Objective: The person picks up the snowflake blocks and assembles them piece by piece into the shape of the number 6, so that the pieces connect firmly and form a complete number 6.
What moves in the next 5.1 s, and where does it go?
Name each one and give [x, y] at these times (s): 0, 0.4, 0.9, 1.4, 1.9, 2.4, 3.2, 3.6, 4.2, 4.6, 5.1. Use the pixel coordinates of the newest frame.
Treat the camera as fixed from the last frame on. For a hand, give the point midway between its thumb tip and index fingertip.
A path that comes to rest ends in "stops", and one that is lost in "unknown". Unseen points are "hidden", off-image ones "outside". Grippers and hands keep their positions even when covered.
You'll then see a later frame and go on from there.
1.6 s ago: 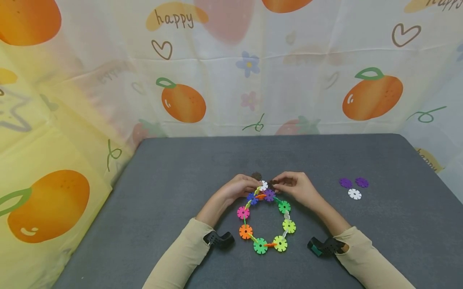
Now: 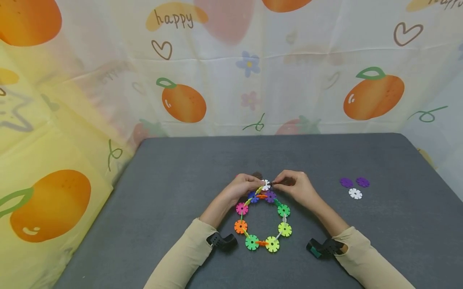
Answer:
orange snowflake block: hidden [294, 187] [294, 184] [292, 178] [280, 183] [278, 183] stops
right hand: [269, 185] [279, 179] [290, 184] [289, 178] [277, 180] [274, 182] [272, 183] [273, 180] [274, 178] [271, 180] [271, 182]

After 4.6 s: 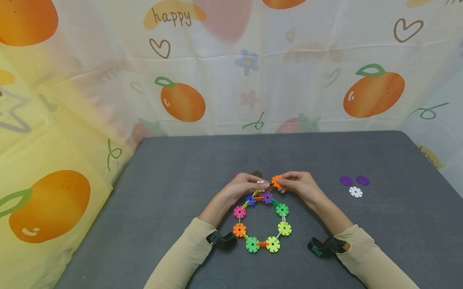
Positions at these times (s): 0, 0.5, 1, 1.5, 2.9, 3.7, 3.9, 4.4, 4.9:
brown snowflake block: [271, 187] [271, 188] [271, 188] [266, 194] [262, 190] [260, 184] [260, 183] [258, 181] hidden
orange snowflake block: [276, 181] [276, 183] [276, 180] [271, 186] [268, 182] [267, 179] stops
brown snowflake block: [257, 174] [257, 174] [257, 174] [257, 174] hidden [281, 183] [280, 183] [275, 183] [272, 181]
pink snowflake block: hidden [239, 176] [239, 176] [239, 176] [257, 176] [271, 173] stops
left hand: [265, 184] [265, 185] [264, 183] [259, 189] [257, 187] [258, 176] stops
right hand: [271, 179] [271, 181] [270, 174] [258, 171] [259, 176] [281, 180] [277, 181] [271, 182] [268, 183]

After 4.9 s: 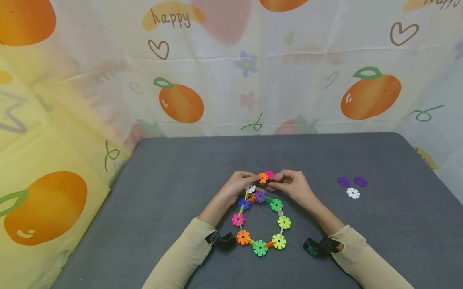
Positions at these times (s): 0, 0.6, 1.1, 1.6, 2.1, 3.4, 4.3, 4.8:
pink snowflake block: [270, 174] [270, 174] [270, 174] [269, 174] [275, 174] [273, 183] stops
right hand: [266, 184] [266, 184] [267, 181] [269, 176] [270, 174] [270, 181] [327, 170] [346, 184]

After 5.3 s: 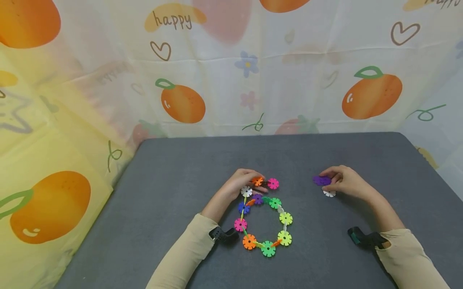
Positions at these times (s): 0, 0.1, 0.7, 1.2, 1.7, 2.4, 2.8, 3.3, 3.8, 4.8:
orange snowflake block: [258, 181] [258, 182] [254, 184] [253, 183] [254, 187] [253, 187] stops
pink snowflake block: [273, 184] [273, 184] [270, 183] [268, 180] [269, 182] [267, 182] stops
purple snowflake block: [318, 180] [315, 180] [288, 177] [276, 183] [277, 184] [275, 184] [274, 183] stops
purple snowflake block: [326, 181] [320, 180] [314, 177] [309, 175] [309, 175] [307, 177] [295, 177] [282, 183] stops
right hand: [316, 183] [311, 181] [285, 178] [273, 186] [272, 188] [302, 178] [290, 177] [278, 183] [277, 183] [276, 179]

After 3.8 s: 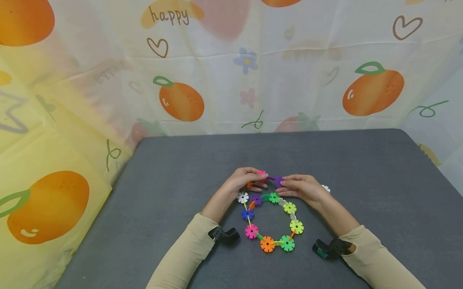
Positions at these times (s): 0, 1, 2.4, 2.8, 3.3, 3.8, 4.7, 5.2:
multicolored snowflake block assembly: [269, 215] [270, 216] [266, 220] [267, 219] [267, 223] stops
orange snowflake block: [249, 185] [250, 187] [243, 187] [243, 187] [243, 193] [243, 195] [242, 195] [246, 196]
pink snowflake block: [263, 176] [265, 178] [255, 179] [256, 181] [257, 186] [256, 186] [254, 184] [257, 187]
purple snowflake block: [271, 178] [273, 179] [263, 178] [264, 179] [265, 183] stops
purple snowflake block: [279, 182] [279, 181] [271, 177] [272, 179] [271, 180] [271, 181] [268, 179] [272, 181]
white snowflake block: [326, 189] [326, 189] [283, 202] [281, 185] stops
right hand: [277, 181] [275, 177] [279, 198] [276, 186] stops

